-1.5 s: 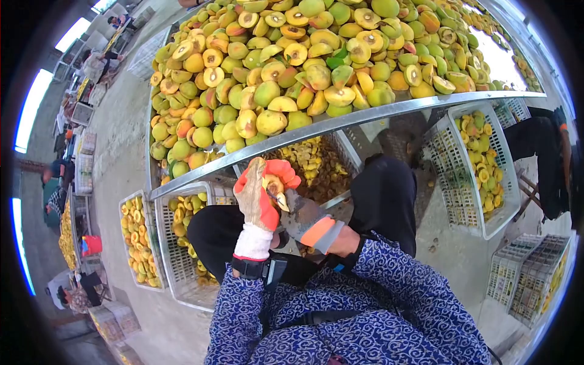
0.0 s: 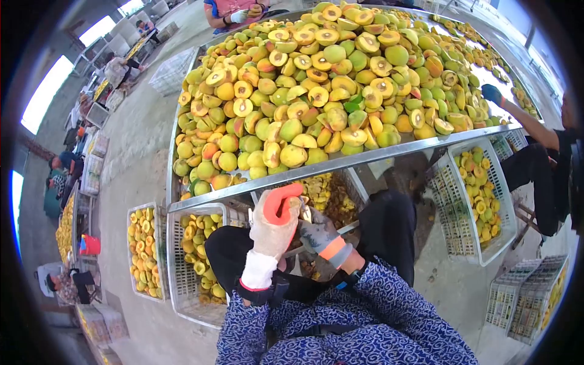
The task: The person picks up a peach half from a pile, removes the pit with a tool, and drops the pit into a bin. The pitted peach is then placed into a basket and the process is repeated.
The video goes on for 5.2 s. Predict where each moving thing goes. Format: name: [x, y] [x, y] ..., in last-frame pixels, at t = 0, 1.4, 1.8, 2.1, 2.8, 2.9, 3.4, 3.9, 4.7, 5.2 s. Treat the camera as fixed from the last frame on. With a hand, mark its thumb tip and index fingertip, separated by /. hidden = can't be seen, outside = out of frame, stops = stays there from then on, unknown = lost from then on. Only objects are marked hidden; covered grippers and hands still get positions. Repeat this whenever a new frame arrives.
metal pitting knife: [306, 214] hidden [307, 210] [325, 193] [319, 212] [317, 202] [319, 198] [310, 207] [292, 228] [291, 230]
yellow peach half: [271, 154] [271, 154] [272, 154] [265, 156] [297, 207] [294, 210] [298, 213] [288, 212] [277, 223] [282, 222]
left hand: [290, 203]/[293, 191] [296, 204]/[298, 194] [275, 161]/[262, 144] [269, 160]/[260, 146] [257, 197]/[291, 182] [271, 196]/[296, 184] [304, 210]/[304, 188] [295, 208]/[291, 193] [271, 209]/[265, 200] [271, 212]/[270, 206]
right hand: [294, 222]/[292, 213] [307, 224]/[305, 214] [298, 217]/[304, 209] [311, 197]/[314, 198] [306, 208]/[302, 201] [304, 211]/[302, 199] [304, 209]/[306, 196] [300, 213]/[299, 212] [284, 246]/[287, 233] [283, 248]/[281, 235]

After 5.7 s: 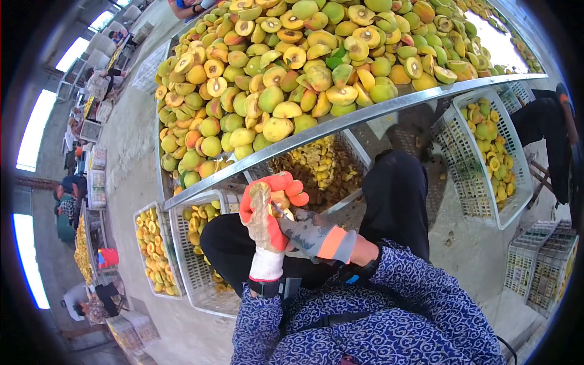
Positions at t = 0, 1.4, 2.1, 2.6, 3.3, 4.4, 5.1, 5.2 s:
metal pitting knife: [287, 214] [306, 168] [313, 165] [290, 200] [289, 203] hidden hidden hidden
yellow peach half: [242, 138] [228, 136] [272, 191] [280, 189] [282, 191] [265, 189] stops
left hand: [263, 193]/[276, 181] [231, 132]/[231, 123] [272, 182]/[277, 168] [258, 179]/[258, 170] [264, 185]/[266, 173] [266, 184]/[273, 178] [266, 176]/[276, 171] [276, 174]/[279, 163]
right hand: [280, 236]/[268, 215] [300, 170]/[298, 185] [299, 173]/[296, 172] [286, 214]/[288, 206] [281, 237]/[282, 205] [290, 205]/[280, 200] [304, 203]/[295, 193] [303, 210]/[296, 193]

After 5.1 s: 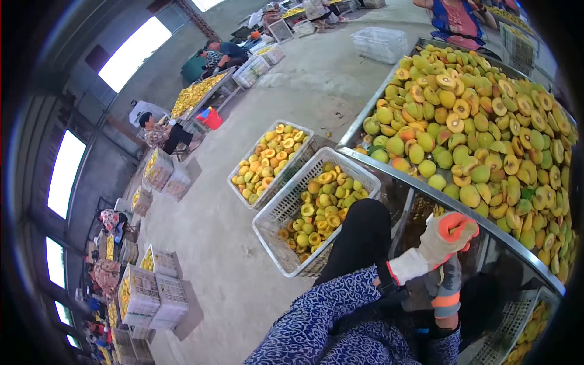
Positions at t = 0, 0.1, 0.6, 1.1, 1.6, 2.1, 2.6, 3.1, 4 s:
metal pitting knife: hidden hidden [452, 253] [457, 250] [485, 255] [463, 249] [478, 243] [465, 241] [472, 249]
yellow peach half: [459, 229] [461, 231] [473, 241] [484, 242] [464, 215] hidden hidden hidden hidden
yellow peach half with leaf: [470, 196] [470, 196] [470, 196] [470, 196] [470, 196] [471, 199] [449, 195] [459, 229] [453, 233]
left hand: [473, 227]/[472, 228] [473, 230]/[475, 225] [477, 232]/[480, 230] [489, 239]/[489, 238] [467, 183]/[478, 197] [479, 207]/[481, 185] [454, 179]/[471, 187] [477, 222]/[480, 219] [474, 228]/[476, 215]
right hand: [440, 257]/[439, 245] [435, 260]/[442, 245] [433, 268]/[443, 247] [444, 260]/[446, 246] [493, 254]/[481, 260] [466, 246]/[456, 251] [475, 242]/[467, 241] [456, 247]/[459, 239] [464, 247]/[461, 243]

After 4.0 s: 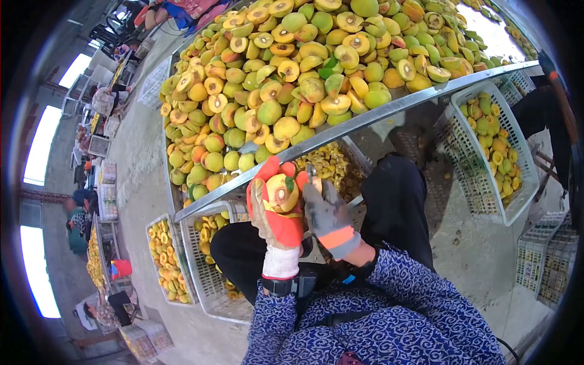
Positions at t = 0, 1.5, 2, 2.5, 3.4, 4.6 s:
metal pitting knife: [315, 181] [289, 213] [293, 207] hidden hidden hidden
yellow peach half with leaf: [281, 193] [281, 202] [281, 187] [270, 185] [285, 178] [295, 173]
left hand: [273, 182]/[271, 165] [263, 200]/[271, 180] [268, 179]/[277, 172] [251, 185]/[265, 176] [272, 178]/[279, 167] [278, 157]/[298, 156]
right hand: [302, 191]/[301, 188] [281, 225]/[276, 208] [284, 225]/[279, 213] [276, 207]/[277, 216] [287, 206]/[284, 211] [292, 205]/[284, 195]

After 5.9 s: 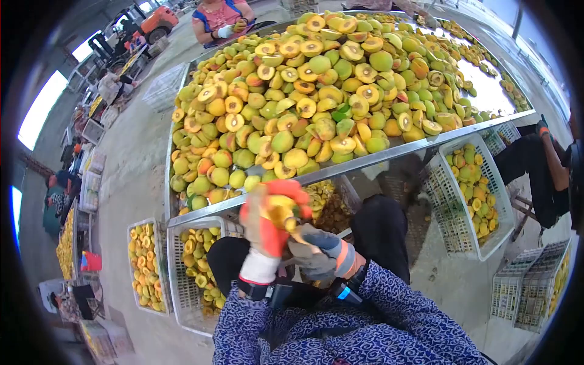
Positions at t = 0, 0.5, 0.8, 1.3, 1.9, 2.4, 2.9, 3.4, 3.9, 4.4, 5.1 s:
metal pitting knife: [297, 235] [303, 214] [320, 200] [308, 205] [294, 225] [298, 226] [295, 228] [299, 231] [301, 227] [298, 221] [301, 231]
yellow peach half: hidden hidden [266, 147] [289, 219] [284, 218] [292, 218] [296, 218] [301, 219] [304, 214] [310, 204] [278, 212]
left hand: [259, 186]/[291, 186] [242, 164]/[233, 149] [266, 151]/[261, 132] [294, 211]/[297, 200] [267, 202]/[281, 194] [276, 205]/[293, 200] [280, 205]/[292, 201] [286, 209]/[297, 204] [283, 204]/[298, 199] [300, 198]/[306, 192] [250, 187]/[283, 191]
right hand: [317, 228]/[295, 238] [305, 206]/[298, 220] [311, 201]/[307, 208] [299, 213]/[296, 204] [290, 229]/[286, 230] [291, 233]/[284, 230] [290, 252]/[285, 235] [294, 245]/[287, 231] [295, 231]/[286, 220] [294, 245]/[284, 224] [309, 221]/[310, 244]

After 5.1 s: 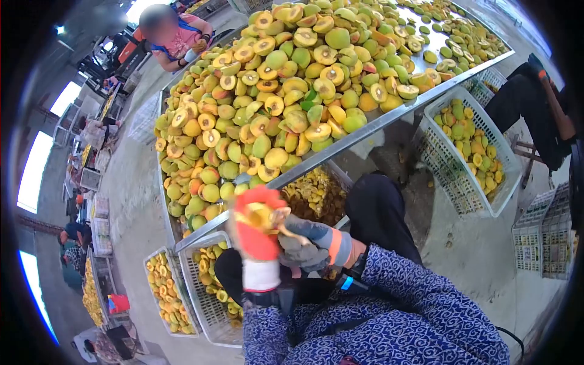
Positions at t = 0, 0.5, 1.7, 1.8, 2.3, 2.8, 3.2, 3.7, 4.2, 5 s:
metal pitting knife: [287, 230] [302, 216] [303, 196] [305, 195] [314, 188] [289, 222] [289, 226] [288, 235] [296, 219] [301, 203]
yellow peach half: [276, 158] [278, 156] [279, 207] [281, 208] [278, 209] [279, 213] [279, 217] [272, 218] hidden hidden
left hand: [225, 199]/[259, 195] [279, 167]/[281, 150] [263, 198]/[278, 188] [262, 198]/[279, 190] [269, 195]/[278, 186] [256, 200]/[277, 190] [257, 201]/[281, 194] [252, 191]/[283, 192] [233, 178]/[223, 170] [245, 175]/[239, 164]
right hand: [291, 218]/[298, 242] [304, 204]/[296, 220] [290, 202]/[288, 198] [294, 203]/[289, 200] [306, 199]/[301, 204] [283, 236]/[281, 224] [287, 244]/[277, 230] [291, 228]/[302, 249] [297, 214]/[292, 227] [302, 202]/[297, 220]

